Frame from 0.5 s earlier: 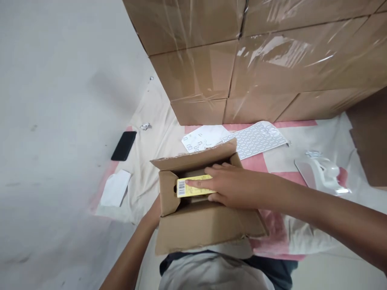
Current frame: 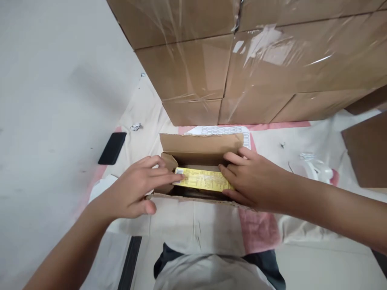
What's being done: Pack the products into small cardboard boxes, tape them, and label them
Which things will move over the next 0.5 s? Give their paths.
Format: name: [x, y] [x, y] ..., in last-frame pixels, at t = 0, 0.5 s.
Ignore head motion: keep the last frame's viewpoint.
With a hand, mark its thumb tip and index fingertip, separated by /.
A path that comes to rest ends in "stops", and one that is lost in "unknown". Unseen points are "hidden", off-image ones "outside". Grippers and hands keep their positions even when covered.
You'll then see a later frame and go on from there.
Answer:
small brown cardboard box: [200, 171] [216, 204]
yellow snack box: [202, 180] [210, 197]
left hand: [154, 205]/[182, 174] [189, 229]/[200, 182]
right hand: [223, 190]/[224, 176] [243, 199]/[223, 181]

